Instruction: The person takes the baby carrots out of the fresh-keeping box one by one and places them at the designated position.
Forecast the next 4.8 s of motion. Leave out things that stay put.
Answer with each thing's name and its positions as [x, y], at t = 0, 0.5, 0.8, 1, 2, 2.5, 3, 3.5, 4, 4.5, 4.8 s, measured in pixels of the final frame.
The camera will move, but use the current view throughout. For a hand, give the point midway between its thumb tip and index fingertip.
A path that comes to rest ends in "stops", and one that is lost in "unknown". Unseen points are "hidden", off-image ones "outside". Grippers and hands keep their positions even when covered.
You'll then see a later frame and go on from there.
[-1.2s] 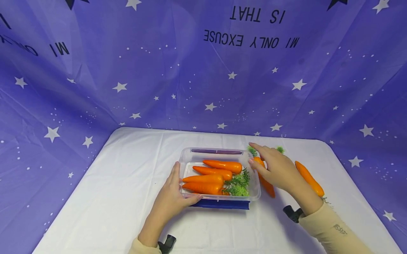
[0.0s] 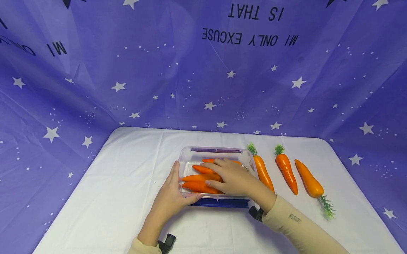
orange toy carrot with green top: [202, 187] [202, 187] [202, 187] [202, 187] [201, 187] [203, 188] [209, 190] [214, 190] [215, 190] stops
right hand: [201, 175] [198, 178] [196, 179] [196, 181] [196, 185] [199, 187] [210, 190] [215, 189] [219, 191] stops

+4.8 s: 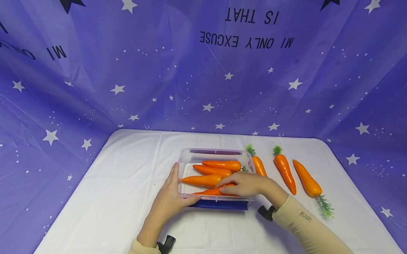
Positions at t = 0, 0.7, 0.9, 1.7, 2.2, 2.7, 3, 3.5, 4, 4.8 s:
orange toy carrot with green top: [216, 190] [225, 171] [232, 164] [269, 154] [277, 163] [274, 169] [273, 171] [273, 175] stops
right hand: [217, 191] [219, 171] [229, 165] [264, 151] [273, 163] [271, 169] [270, 170] stops

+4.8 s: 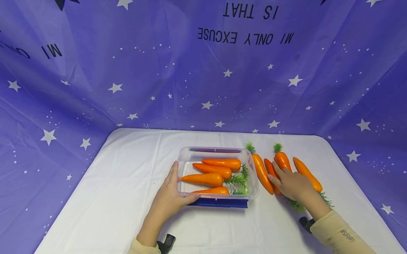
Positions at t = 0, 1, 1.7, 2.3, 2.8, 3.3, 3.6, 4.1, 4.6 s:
light orange toy carrot with green top: [204, 179] [204, 179] [204, 179] [204, 179] [201, 179] [200, 179] [203, 176] [212, 162] [231, 156]
right hand: [270, 171] [231, 154] [203, 169] [197, 176] [197, 179] [197, 181] [198, 177] [208, 163] [227, 156]

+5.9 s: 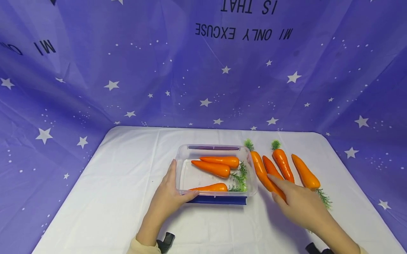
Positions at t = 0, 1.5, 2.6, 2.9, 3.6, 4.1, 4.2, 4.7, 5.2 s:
light orange toy carrot with green top: [277, 188] [270, 203] [276, 207] stops
right hand: [269, 186] [263, 203] [272, 184] [258, 163] [212, 163] [207, 168] [206, 169] [205, 173] [204, 173]

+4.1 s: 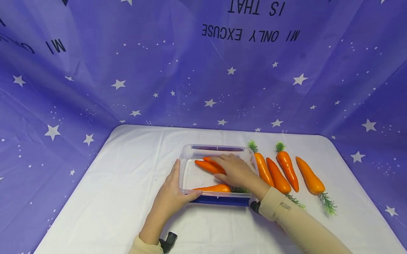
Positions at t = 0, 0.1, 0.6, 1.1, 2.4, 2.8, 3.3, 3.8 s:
dark orange toy carrot with green top: [211, 168] [211, 168] [210, 171] [209, 171] [228, 159] [252, 158] [278, 173] [297, 196]
right hand: [210, 168] [209, 169] [208, 174] [207, 173] [223, 159] [246, 157] [273, 169] [287, 194]

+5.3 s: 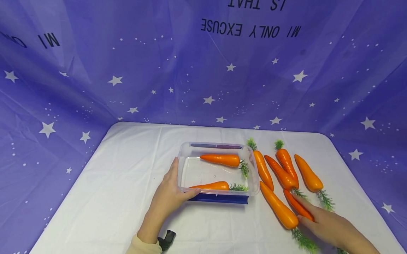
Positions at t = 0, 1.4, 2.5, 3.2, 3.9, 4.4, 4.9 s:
right hand: [292, 208] [290, 180] [219, 157] [213, 163] [213, 163] [213, 156] [220, 154]

